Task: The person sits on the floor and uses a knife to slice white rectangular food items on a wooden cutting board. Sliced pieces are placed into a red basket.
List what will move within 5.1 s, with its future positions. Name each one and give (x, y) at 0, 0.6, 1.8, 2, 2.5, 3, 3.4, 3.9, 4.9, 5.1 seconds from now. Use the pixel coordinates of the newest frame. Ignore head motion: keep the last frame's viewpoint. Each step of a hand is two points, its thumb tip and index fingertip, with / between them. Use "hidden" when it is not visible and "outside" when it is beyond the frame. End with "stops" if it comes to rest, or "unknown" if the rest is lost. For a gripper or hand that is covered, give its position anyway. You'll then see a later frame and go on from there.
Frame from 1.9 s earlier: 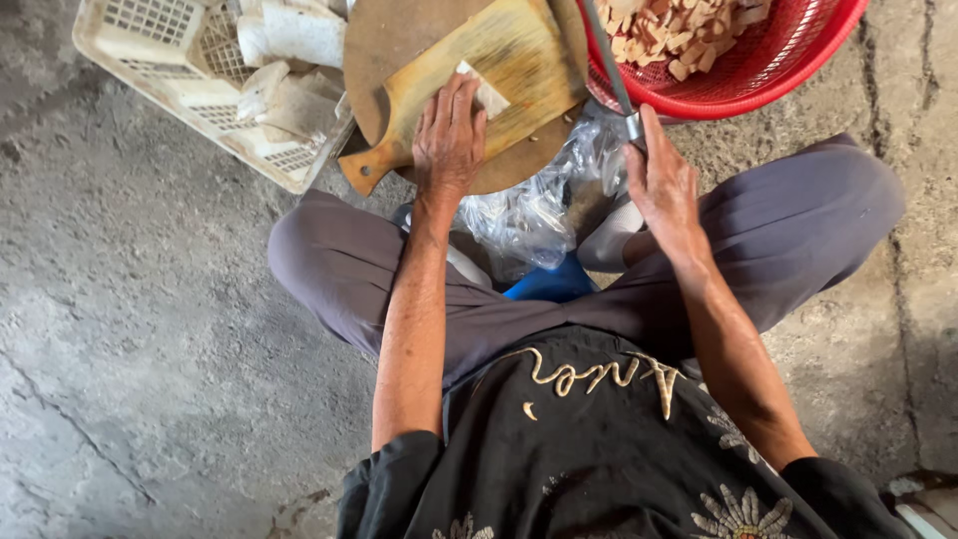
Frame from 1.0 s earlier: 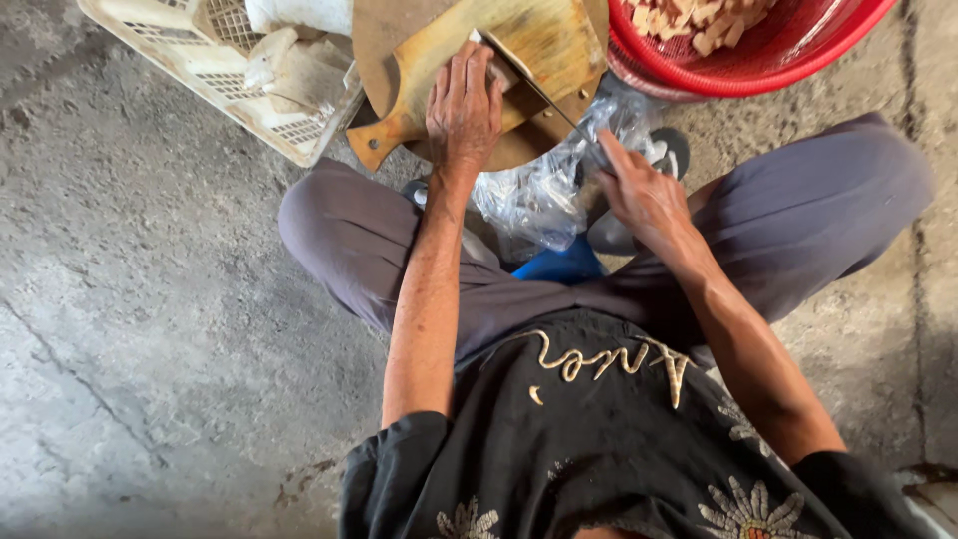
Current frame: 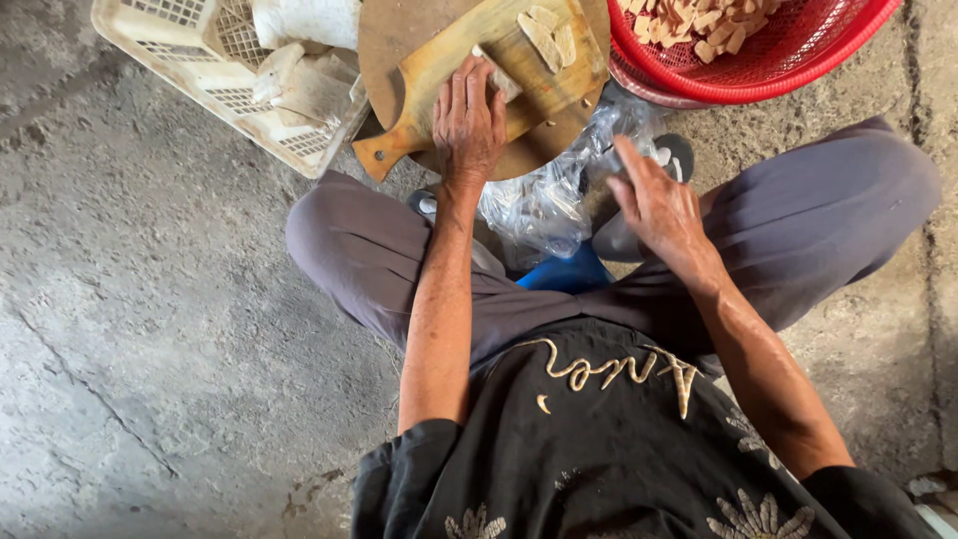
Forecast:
long kitchen knife: (569, 117) (544, 117) (577, 112) (553, 136) (558, 137) (540, 127) (572, 125) (544, 134) (544, 146) (541, 148)
right hand: (611, 180)/(618, 137) (592, 184)/(593, 138) (613, 189)/(626, 142) (606, 212)/(610, 165) (606, 212)/(613, 167) (580, 190)/(583, 143) (614, 205)/(623, 160) (585, 201)/(588, 154) (587, 224)/(597, 180) (581, 227)/(591, 183)

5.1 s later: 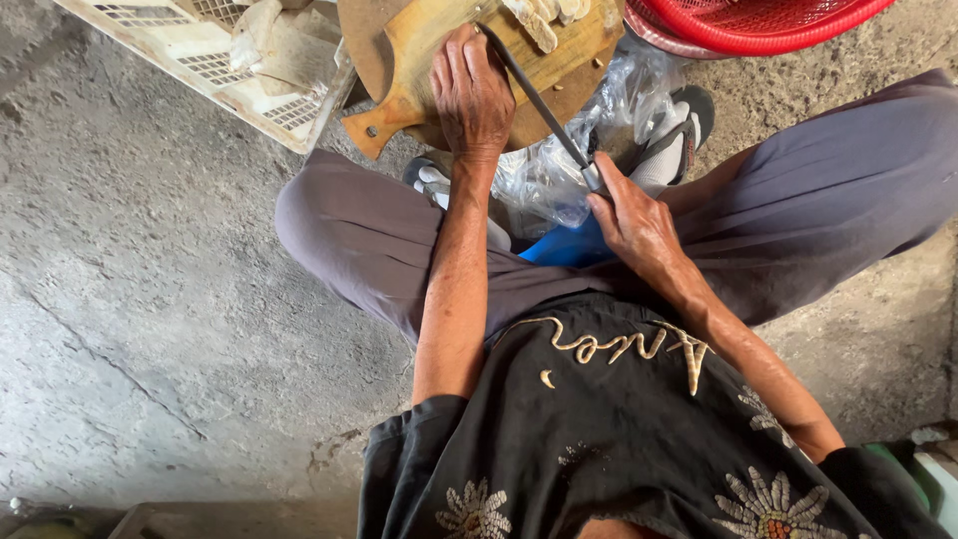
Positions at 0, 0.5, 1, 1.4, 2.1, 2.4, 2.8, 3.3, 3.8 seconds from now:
long kitchen knife: (548, 115) (570, 94) (663, 32) (565, 56) (631, 11) (580, 47) (596, 45) (591, 56) (567, 35)
large white rectangular food slab: (260, 34) (260, 34) (260, 34) (260, 34) (260, 34) (260, 34) (260, 34) (242, 54) outside
left hand: (486, 55)/(479, 33) (488, 51)/(489, 42) (452, 68)/(448, 65) (469, 57)/(459, 56) (468, 71)/(459, 67) (455, 64)/(447, 53) (288, 9)/outside (230, 70)/(218, 63) (409, 4)/outside
right hand: (590, 201)/(602, 153) (611, 184)/(626, 138) (667, 100)/(699, 57) (608, 141)/(621, 89) (646, 118)/(671, 68) (619, 134)/(634, 88) (635, 142)/(648, 92) (636, 149)/(651, 99) (598, 112)/(613, 64)

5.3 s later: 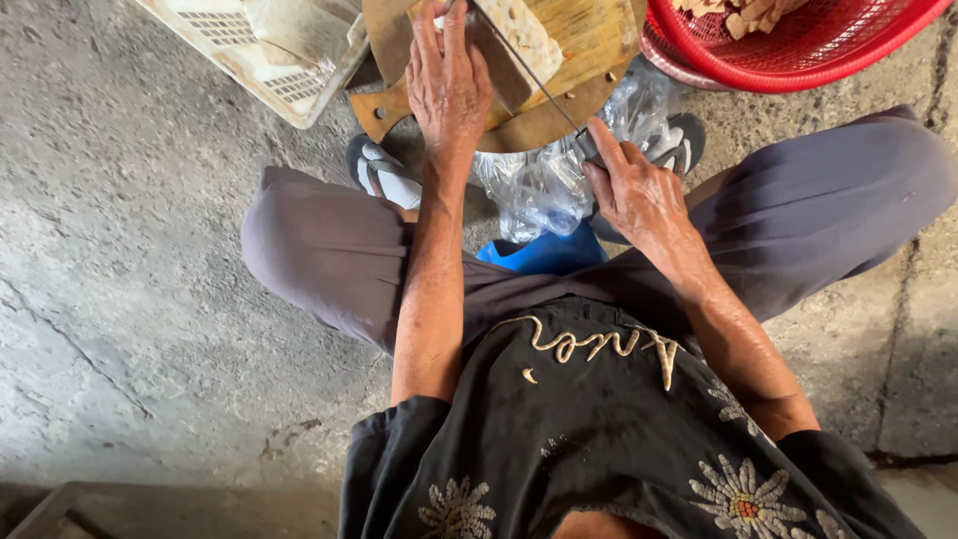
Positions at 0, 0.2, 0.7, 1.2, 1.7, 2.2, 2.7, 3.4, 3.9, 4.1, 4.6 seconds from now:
long kitchen knife: (539, 87) (532, 71) (532, 73) (624, 89) (634, 101) (633, 103) (625, 108) (630, 115) (619, 105) (616, 87) (625, 114)
large white rectangular food slab: (509, 48) (510, 49) (513, 53) (516, 60) (546, 51) (553, 56) (551, 59) (547, 53) stops
left hand: (466, 44)/outside (472, 43)/outside (475, 46)/(456, 4) (479, 81)/(526, 18) (556, 85)/(569, 10) (560, 88)/(557, 22) (554, 92)/(564, 17) (551, 90)/(560, 12) (549, 91)/(553, 16) stops
right hand: (586, 170)/(595, 117) (577, 152)/(583, 99) (571, 150)/(578, 100) (649, 185)/(664, 142) (646, 180)/(671, 138) (646, 183)/(671, 139) (647, 184)/(661, 137) (657, 199)/(672, 149) (648, 202)/(665, 154) (638, 175)/(655, 125) (652, 207)/(670, 158)

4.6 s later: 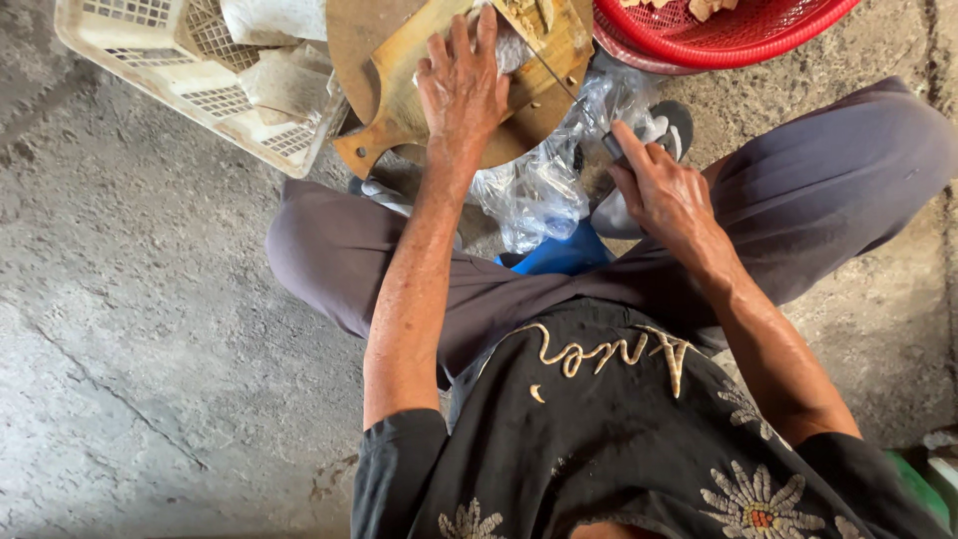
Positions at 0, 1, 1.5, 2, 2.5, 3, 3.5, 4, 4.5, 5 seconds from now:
long kitchen knife: (564, 87) (551, 63) (586, 45) (572, 86) (569, 75) (557, 70) (582, 76) (551, 55) (606, 32) (561, 73)
right hand: (611, 172)/(616, 120) (596, 148)/(600, 99) (626, 120)/(637, 77) (616, 168)/(625, 119) (609, 152)/(618, 102) (601, 143)/(604, 95) (621, 157)/(630, 107) (593, 130)/(598, 78) (639, 113)/(651, 70) (616, 159)/(623, 111)

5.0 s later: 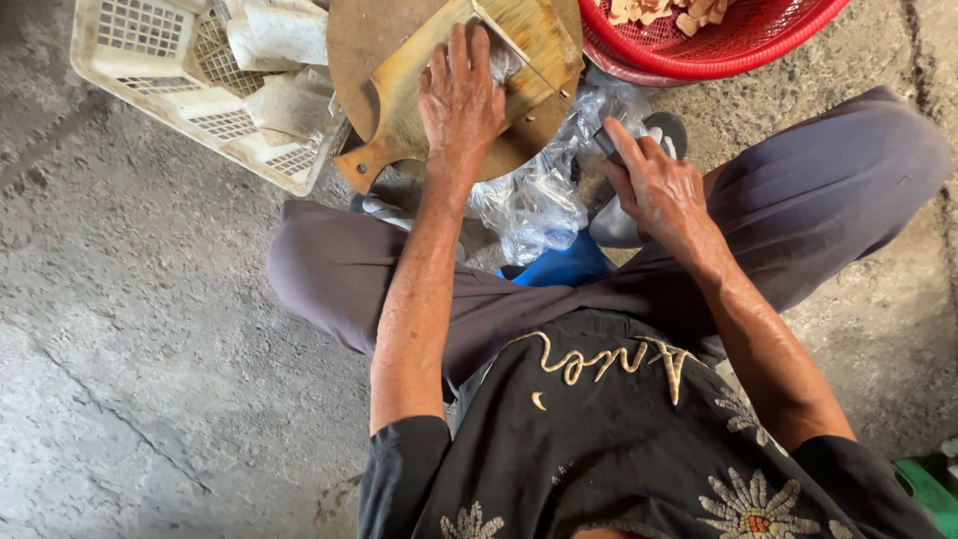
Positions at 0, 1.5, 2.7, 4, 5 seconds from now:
long kitchen knife: (551, 87) (569, 82) (527, 71) (534, 75) (565, 79)
right hand: (609, 168)/(613, 122) (608, 162)/(614, 112) (570, 137)/(570, 88) (582, 144)/(582, 93) (611, 151)/(613, 101)

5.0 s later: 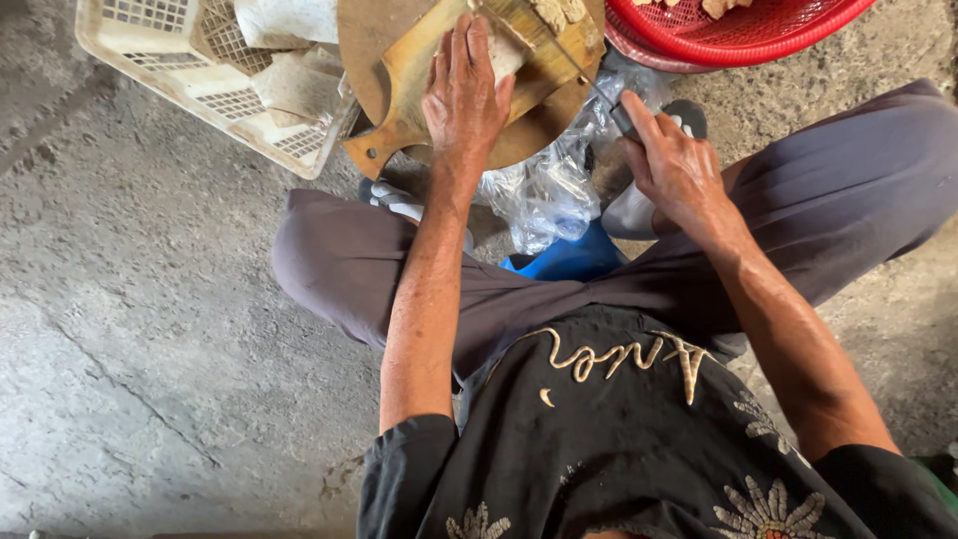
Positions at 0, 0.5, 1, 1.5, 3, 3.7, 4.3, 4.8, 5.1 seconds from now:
long kitchen knife: (579, 70) (542, 58) (554, 86) (670, 35) (525, 64) (529, 73) (550, 92) (636, 34) (558, 74)
right hand: (624, 147)/(629, 95) (591, 132)/(589, 79) (601, 149)/(600, 100) (668, 85)/(671, 56) (567, 121)/(565, 72) (575, 135)/(572, 87) (603, 158)/(600, 108) (657, 86)/(668, 58) (604, 140)/(606, 99)

